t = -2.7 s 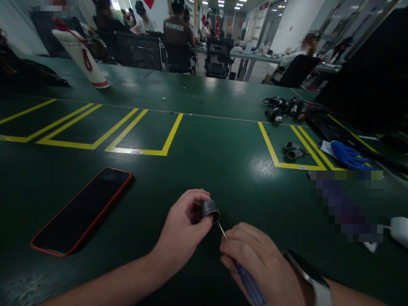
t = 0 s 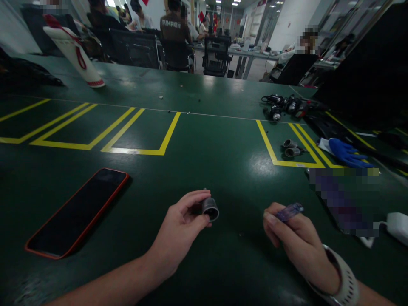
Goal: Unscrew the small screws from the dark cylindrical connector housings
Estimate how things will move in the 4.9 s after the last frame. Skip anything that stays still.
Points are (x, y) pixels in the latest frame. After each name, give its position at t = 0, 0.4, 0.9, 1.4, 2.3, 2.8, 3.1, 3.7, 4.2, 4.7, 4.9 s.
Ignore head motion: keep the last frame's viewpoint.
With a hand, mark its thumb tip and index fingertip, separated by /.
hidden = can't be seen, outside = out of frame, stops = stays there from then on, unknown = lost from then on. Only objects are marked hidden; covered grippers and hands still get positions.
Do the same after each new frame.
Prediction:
purple-handled screwdriver: (280, 217) (274, 223) (281, 210) (255, 244) (248, 266) (259, 173) (246, 163) (234, 167) (238, 163) (237, 167) (238, 163)
dark cylindrical connector housing: (210, 209) (212, 210) (212, 204) (210, 207) (207, 211) (211, 160) (209, 149) (211, 155) stops
left hand: (210, 216)/(214, 195) (211, 218)/(215, 197) (213, 209)/(212, 190) (212, 207)/(211, 191) (210, 209)/(214, 197) (221, 167)/(217, 149) (219, 152)/(216, 143) (221, 160)/(218, 155) (220, 161)/(217, 159) stops
right hand: (265, 214)/(272, 241) (259, 221)/(265, 242) (269, 209)/(264, 223) (234, 239)/(227, 244) (228, 255)/(220, 257) (243, 171)/(238, 178) (238, 158)/(235, 161) (224, 162)/(224, 169) (228, 157)/(228, 166) (228, 162)/(226, 171) (231, 157)/(231, 166)

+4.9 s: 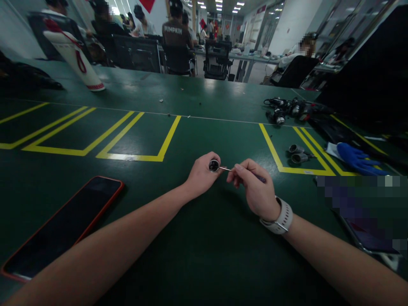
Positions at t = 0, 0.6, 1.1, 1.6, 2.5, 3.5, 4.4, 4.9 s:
purple-handled screwdriver: (244, 173) (243, 175) (241, 182) (243, 177) (243, 176) (242, 175) (237, 190) (230, 192)
right hand: (235, 166)/(235, 177) (235, 168)/(234, 178) (231, 174)/(230, 185) (234, 170)/(234, 180) (234, 169)/(234, 179) (237, 166)/(238, 176) (227, 185)/(226, 193) (223, 191)/(220, 197)

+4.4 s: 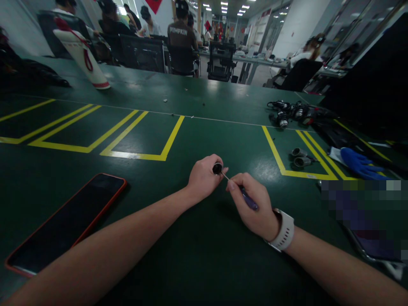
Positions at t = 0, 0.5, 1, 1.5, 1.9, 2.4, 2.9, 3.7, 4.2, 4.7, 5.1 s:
purple-handled screwdriver: (241, 191) (233, 193) (233, 193) (235, 194) (236, 194) (240, 171) (259, 156) hidden hidden hidden (254, 177)
dark cylindrical connector housing: (217, 168) (214, 165) (213, 165) (215, 167) (213, 167) (228, 175) (246, 154) (300, 139) (303, 139) (307, 139) (314, 139)
dark cylindrical connector housing: (297, 153) (297, 153) (297, 153) (297, 153) (297, 153) (297, 153) (297, 153) (297, 153) (297, 153) (303, 147) (247, 183)
left hand: (226, 168)/(221, 169) (226, 166)/(219, 167) (226, 167)/(219, 168) (226, 168)/(220, 169) (228, 168)/(220, 168) (234, 193)/(241, 168) (232, 183)/(233, 152) (234, 182)/(239, 161) (234, 183)/(240, 164) (236, 183)/(241, 165) (237, 180)/(242, 172)
right hand: (231, 186)/(230, 194) (226, 192)/(224, 198) (227, 192)/(223, 196) (228, 192)/(225, 198) (230, 195)/(226, 197) (228, 181)/(229, 175) (248, 162)/(248, 159) (295, 142)/(304, 141) unknown

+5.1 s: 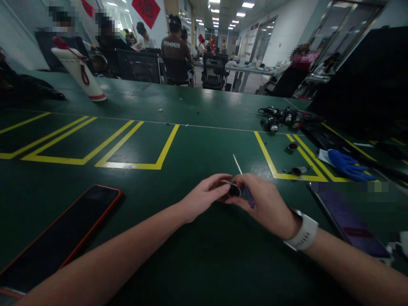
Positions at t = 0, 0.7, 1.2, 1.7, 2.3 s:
purple-handled screwdriver: (244, 183) (235, 187) (235, 190) (240, 203) (241, 206)
dark cylindrical connector housing: (233, 190) (214, 191) (208, 180) (205, 180) (207, 184)
left hand: (229, 187)/(234, 178) (215, 198)/(220, 185) (210, 184)/(208, 173) (203, 176)/(204, 168) (208, 184)/(210, 171)
right hand: (230, 200)/(234, 188) (229, 195)/(227, 191) (230, 194)/(224, 190) (231, 198)/(228, 210) (229, 201)/(230, 216)

